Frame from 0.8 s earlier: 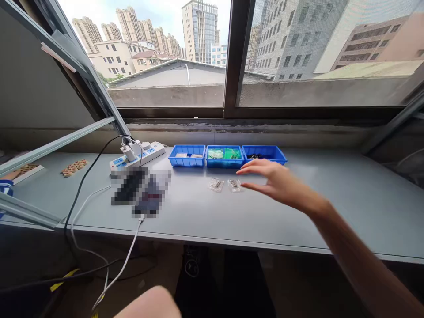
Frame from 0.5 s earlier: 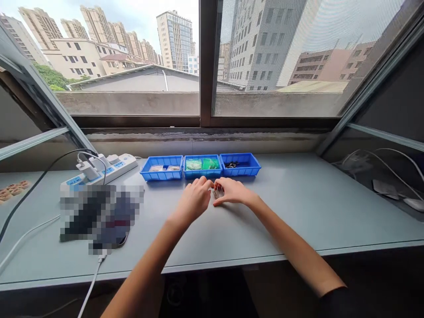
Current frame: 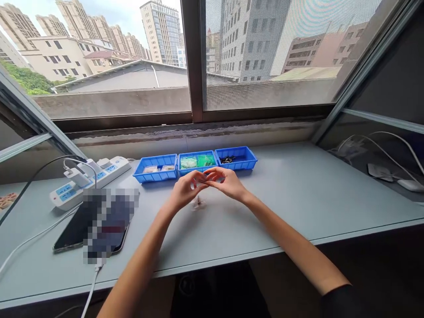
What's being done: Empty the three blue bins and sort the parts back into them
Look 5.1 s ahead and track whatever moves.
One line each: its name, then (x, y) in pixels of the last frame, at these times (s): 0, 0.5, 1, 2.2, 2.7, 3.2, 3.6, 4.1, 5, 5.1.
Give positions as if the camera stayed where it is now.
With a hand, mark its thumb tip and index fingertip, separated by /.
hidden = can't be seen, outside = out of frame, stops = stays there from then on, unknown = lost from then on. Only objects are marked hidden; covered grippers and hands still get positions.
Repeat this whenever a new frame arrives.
small clear parts bag: (203, 181) (203, 176) (162, 163) hidden hidden hidden hidden hidden hidden hidden
small clear parts bag: (197, 204) (197, 204) (197, 204) (206, 181) (165, 164) hidden hidden hidden hidden hidden
left hand: (208, 184)/(205, 182) (204, 179)/(203, 181) (161, 166)/(159, 158) (202, 180)/(202, 178) (160, 165)/(162, 166) (143, 169)/(146, 162) (138, 170)/(144, 161) (151, 169)/(158, 175) (150, 171)/(142, 171) (150, 172)/(140, 170)
right hand: (204, 183)/(203, 175) (204, 178)/(203, 175) (209, 187)/(203, 188) (208, 179)/(207, 181) (207, 182)/(203, 174) (207, 185)/(202, 185) (208, 186)/(203, 186) (208, 187)/(203, 188) stops

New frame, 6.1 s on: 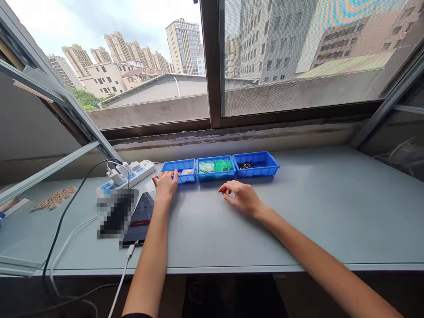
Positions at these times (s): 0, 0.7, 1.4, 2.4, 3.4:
left hand: (175, 172)/(179, 178) (174, 172)/(175, 166) (224, 187)/(222, 188) (221, 191)/(216, 192) (222, 188)/(218, 192)
right hand: (227, 194)/(220, 195) (226, 193)/(221, 193) (226, 192)/(223, 196) (239, 168)/(241, 173) (238, 170)/(239, 176)

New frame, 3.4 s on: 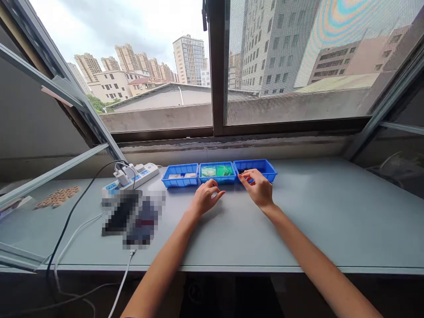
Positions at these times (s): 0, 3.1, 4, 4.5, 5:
blue plastic bin: (256, 170) (256, 170) (265, 193) (263, 200) (260, 202)
bunch of black screws: (245, 171) (245, 171) (256, 188) (257, 198) (255, 201)
left hand: (224, 192)/(219, 196) (251, 256)/(249, 233) (260, 210)/(260, 197) (253, 195)/(246, 205) (246, 200)/(258, 200)
right hand: (239, 174)/(240, 180) (253, 171)/(250, 171) (262, 174)/(263, 169) (262, 190)/(255, 189) (263, 189)/(263, 193)

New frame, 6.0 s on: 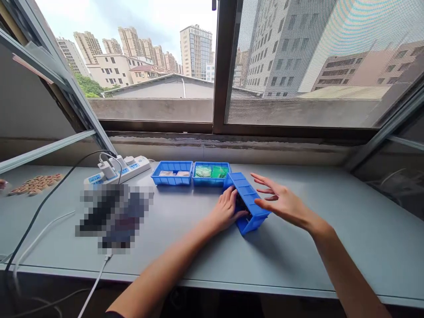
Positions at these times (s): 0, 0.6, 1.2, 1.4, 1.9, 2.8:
blue plastic bin: (246, 202) (241, 200) (250, 194) (262, 193) (262, 184) (252, 173)
bunch of black screws: hidden hidden (238, 217) (236, 210) (248, 213) (241, 208)
left hand: (248, 214)/(242, 191) (243, 213)/(241, 195) (243, 207)/(238, 191) (247, 233)/(237, 191) (258, 210)/(246, 186) (231, 192)/(223, 194)
right hand: (252, 201)/(250, 176) (243, 223)/(240, 199) (253, 219)/(252, 196) (266, 208)/(269, 188) (273, 205)/(278, 182) (255, 176)/(259, 176)

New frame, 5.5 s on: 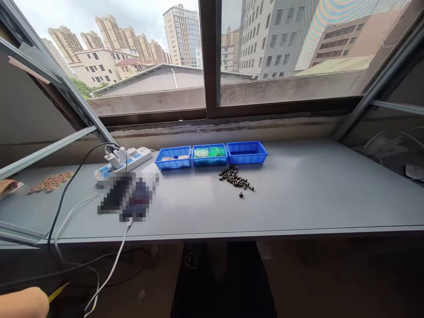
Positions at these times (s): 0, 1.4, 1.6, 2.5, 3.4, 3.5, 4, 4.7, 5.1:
blue plastic bin: (209, 155) (209, 155) (209, 155) (209, 155) (209, 155) (209, 155) (207, 154) (207, 162) (208, 164)
bunch of black screws: (235, 179) (235, 179) (235, 179) (238, 176) (242, 181) (240, 180) (235, 159) stops

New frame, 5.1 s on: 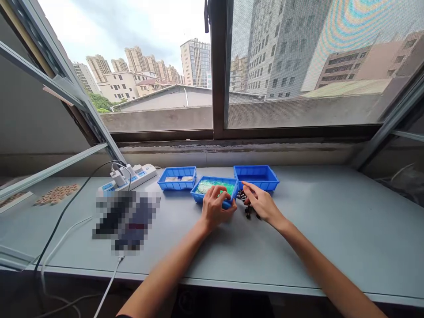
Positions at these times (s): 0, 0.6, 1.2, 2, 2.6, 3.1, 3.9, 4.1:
blue plastic bin: (215, 191) (225, 196) (227, 189) (235, 178) (240, 178) (246, 174) (224, 174) (214, 171)
bunch of green plastic bags: (215, 188) (225, 195) (222, 203) (223, 201) (230, 210) stops
left hand: (230, 198)/(230, 202) (233, 205)/(235, 204) (217, 187)/(215, 182) (212, 186)/(211, 181) (221, 195)/(225, 195) (225, 193)/(226, 181) (215, 186)/(226, 187) (210, 182)/(218, 181)
right hand: (242, 186)/(239, 183) (237, 192)/(237, 190) (231, 206)/(230, 188) (241, 196)/(241, 181) (245, 192)/(249, 177) (263, 177)/(263, 172) (252, 178)/(252, 171) (250, 181)/(251, 175)

